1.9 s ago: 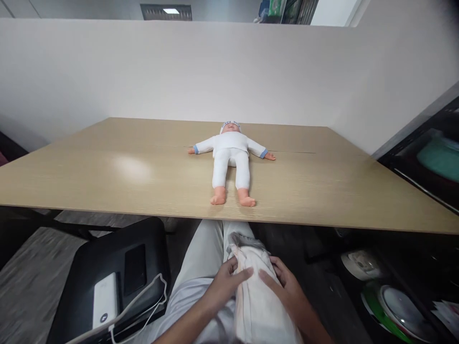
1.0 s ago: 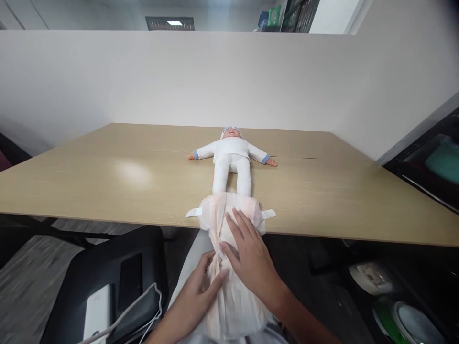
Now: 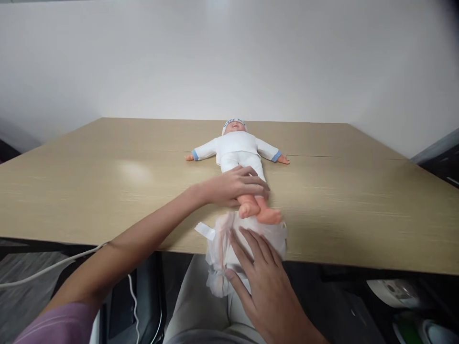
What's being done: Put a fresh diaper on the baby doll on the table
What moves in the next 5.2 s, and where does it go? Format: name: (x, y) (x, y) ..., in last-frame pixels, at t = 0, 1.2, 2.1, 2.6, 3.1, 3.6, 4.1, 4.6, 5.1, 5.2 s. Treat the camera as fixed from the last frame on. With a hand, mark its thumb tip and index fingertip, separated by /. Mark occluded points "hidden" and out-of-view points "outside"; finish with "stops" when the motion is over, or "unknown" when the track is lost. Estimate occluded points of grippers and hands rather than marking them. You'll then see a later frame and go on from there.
baby doll in white outfit: (238, 153) (236, 141) (235, 153) stops
white disposable diaper: (242, 247) (236, 190) (236, 192) (236, 192) (234, 170) (233, 158) (234, 164) stops
left hand: (254, 201)/(266, 201) (252, 159)/(259, 138) (203, 202)/(223, 194) (216, 210)/(222, 201) (221, 160)/(223, 161) (225, 136)/(223, 150) (236, 133)/(233, 132) (257, 163)/(254, 156) (253, 164)/(255, 143) (254, 164)/(255, 142)
right hand: (230, 268)/(227, 233) (230, 170)/(228, 163) (272, 199)/(254, 197) (267, 205)/(252, 190) (255, 164)/(252, 167) (244, 141)/(240, 149) (262, 166)/(267, 168) (262, 170)/(273, 177) (246, 146)/(254, 156) (244, 146)/(251, 155)

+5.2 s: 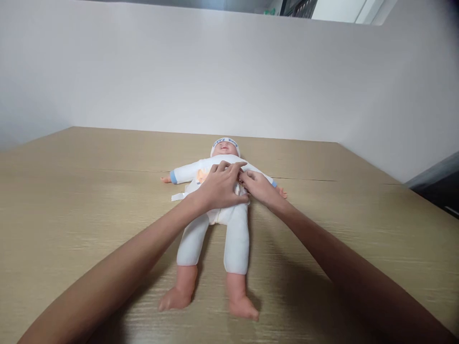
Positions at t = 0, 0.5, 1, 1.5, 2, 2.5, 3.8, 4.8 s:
left hand: (247, 197)/(248, 168) (242, 186)/(245, 159) (184, 195)/(178, 194) (182, 189)/(177, 195) (209, 167)/(204, 184) (205, 173)/(198, 180) (215, 223)/(209, 225) (217, 219)/(212, 219)
right hand: (236, 173)/(243, 184) (243, 198)/(236, 179) (215, 183)/(210, 180) (203, 187)/(202, 179) (204, 178)/(204, 163) (218, 175)/(207, 166) (225, 230)/(226, 225) (227, 219)/(234, 222)

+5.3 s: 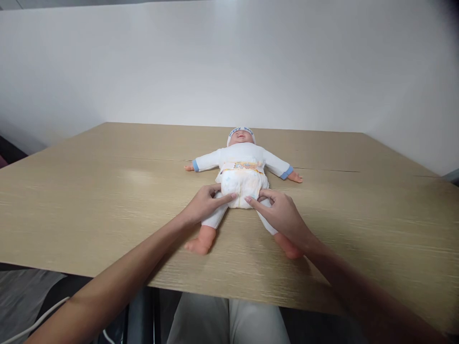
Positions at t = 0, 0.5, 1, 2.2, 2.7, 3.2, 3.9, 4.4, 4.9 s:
baby doll in white outfit: (242, 170) (242, 170) (243, 168) hidden outside stops
white disposable diaper: (241, 185) (243, 184) (242, 184) hidden outside stops
left hand: (240, 195)/(233, 200) (236, 191)/(234, 192) (215, 168)/(204, 156) unknown
right hand: (247, 197)/(252, 205) (256, 196)/(258, 197) (279, 179)/(285, 164) unknown

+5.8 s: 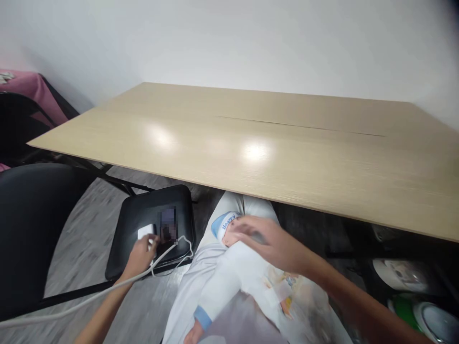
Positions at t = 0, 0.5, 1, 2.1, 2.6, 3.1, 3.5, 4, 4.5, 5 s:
baby doll in white outfit: (265, 275) (265, 275) (265, 275) (281, 278) (278, 280) (271, 282) (270, 286) (265, 296) (352, 328) (284, 183)
white disposable diaper: (298, 299) (308, 308) (310, 306) hidden hidden hidden (271, 212) stops
left hand: (159, 240)/(159, 244) (309, 311)/(305, 286) (297, 300)/(294, 292) (351, 317)/(352, 293) (342, 315)/(342, 286) outside/(333, 328) outside (218, 277)/(213, 260) (246, 268)/(249, 230) (249, 159)/(247, 145)
right hand: (235, 233)/(228, 235) (303, 270)/(293, 263) (300, 259)/(297, 264) unknown

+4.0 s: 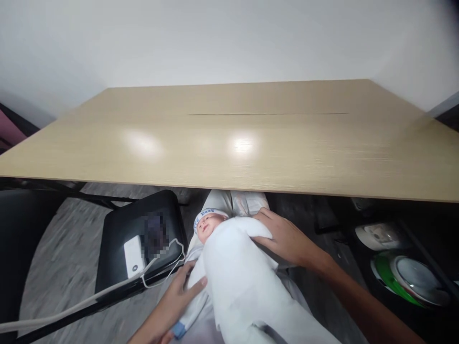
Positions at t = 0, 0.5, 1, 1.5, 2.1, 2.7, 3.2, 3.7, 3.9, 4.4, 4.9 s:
baby doll in white outfit: (247, 287) (302, 302) (254, 175) (241, 140) (239, 122) (238, 114) (240, 107) stops
white disposable diaper: (249, 204) (249, 204) (249, 204) (249, 204) (249, 204) (249, 204) (249, 204) (270, 251) (265, 243) (246, 215) (241, 190)
left hand: (204, 277)/(200, 261) (218, 265)/(220, 227) (218, 156)/(217, 142) (214, 128)/(210, 124) (214, 116)/(205, 111) (210, 114)/(198, 101) (243, 229)/(241, 233) (274, 267)/(266, 242) (264, 290)/(253, 248) (247, 225)/(239, 224) (208, 163)/(209, 158)
right hand: (253, 234)/(253, 230) (348, 241)/(332, 217) (287, 151)/(291, 152) (265, 123)/(271, 121) (263, 116)/(263, 105) (266, 116)/(277, 99) (283, 229)/(281, 227) (278, 246)/(276, 234) (277, 271)/(276, 245) (254, 213)/(258, 189) (232, 195)/(230, 173)

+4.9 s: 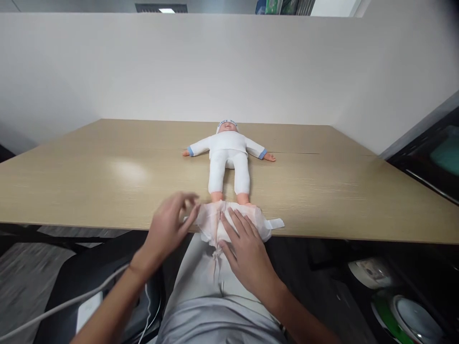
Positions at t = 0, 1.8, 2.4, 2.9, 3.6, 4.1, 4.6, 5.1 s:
baby doll in white outfit: (228, 150) (223, 139) (226, 149) stops
white disposable diaper: (231, 234) hidden (228, 179) (228, 179) (230, 177) (228, 153) stops
left hand: (197, 208)/(198, 201) (233, 148)/(243, 133) (209, 183)/(218, 173) (198, 186)/(217, 185) (212, 177)/(214, 176) (216, 138)/(213, 147) stops

